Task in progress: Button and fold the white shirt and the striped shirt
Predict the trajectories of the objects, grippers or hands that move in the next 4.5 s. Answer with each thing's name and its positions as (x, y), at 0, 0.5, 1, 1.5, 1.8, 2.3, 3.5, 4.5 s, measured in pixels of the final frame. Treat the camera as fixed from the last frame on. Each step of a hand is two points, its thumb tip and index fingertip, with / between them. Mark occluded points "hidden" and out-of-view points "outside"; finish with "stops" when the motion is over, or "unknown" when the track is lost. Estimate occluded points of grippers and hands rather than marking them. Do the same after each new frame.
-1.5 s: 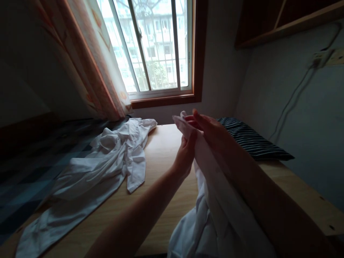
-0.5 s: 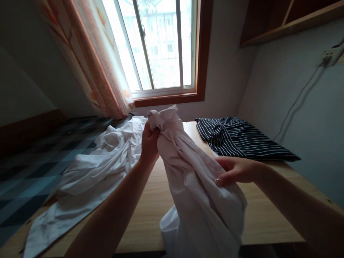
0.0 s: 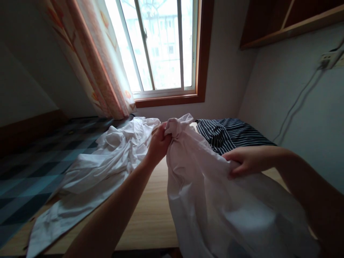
white shirt: (220, 197) (217, 199) (218, 198) (205, 197) (202, 197) (200, 197) (200, 193) (199, 192)
left hand: (172, 136)/(174, 128) (178, 146)/(176, 140) (179, 155)/(178, 147) (152, 143)/(155, 134) (163, 151)/(166, 144) (175, 158)/(170, 153) (186, 141)/(189, 145) (185, 146)/(184, 149)
right hand: (230, 177)/(222, 172) (195, 151)/(198, 154) (212, 140)/(215, 141) (229, 139)/(228, 135) (221, 146)/(226, 145) (217, 144)/(220, 145) (193, 147)/(196, 149) (204, 147)/(203, 149)

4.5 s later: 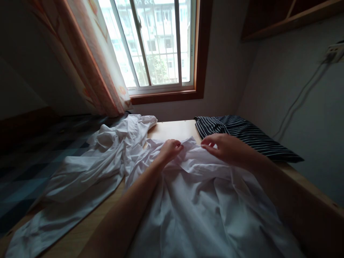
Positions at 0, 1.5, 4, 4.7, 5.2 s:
left hand: (183, 147)/(182, 150) (181, 143)/(180, 144) (172, 142)/(172, 141) (177, 140)/(175, 141) (183, 146)/(184, 142)
right hand: (203, 149)/(202, 150) (218, 125)/(218, 127) unknown

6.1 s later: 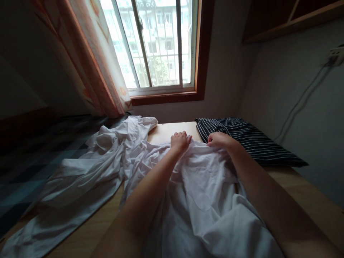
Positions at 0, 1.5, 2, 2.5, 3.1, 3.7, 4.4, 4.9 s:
left hand: (191, 137)/(186, 138) (188, 136)/(188, 139) (187, 138)/(188, 132) (188, 136)/(186, 137) (187, 137)/(183, 140) (186, 138)/(183, 140) (183, 140)/(183, 138) (169, 143)/(168, 139)
right hand: (208, 146)/(209, 145) (215, 138)/(214, 138) (215, 138)/(214, 139) (212, 137)/(214, 138) (212, 137)/(215, 136) (192, 145)/(190, 140) (188, 147)/(188, 140) (188, 147)/(188, 140)

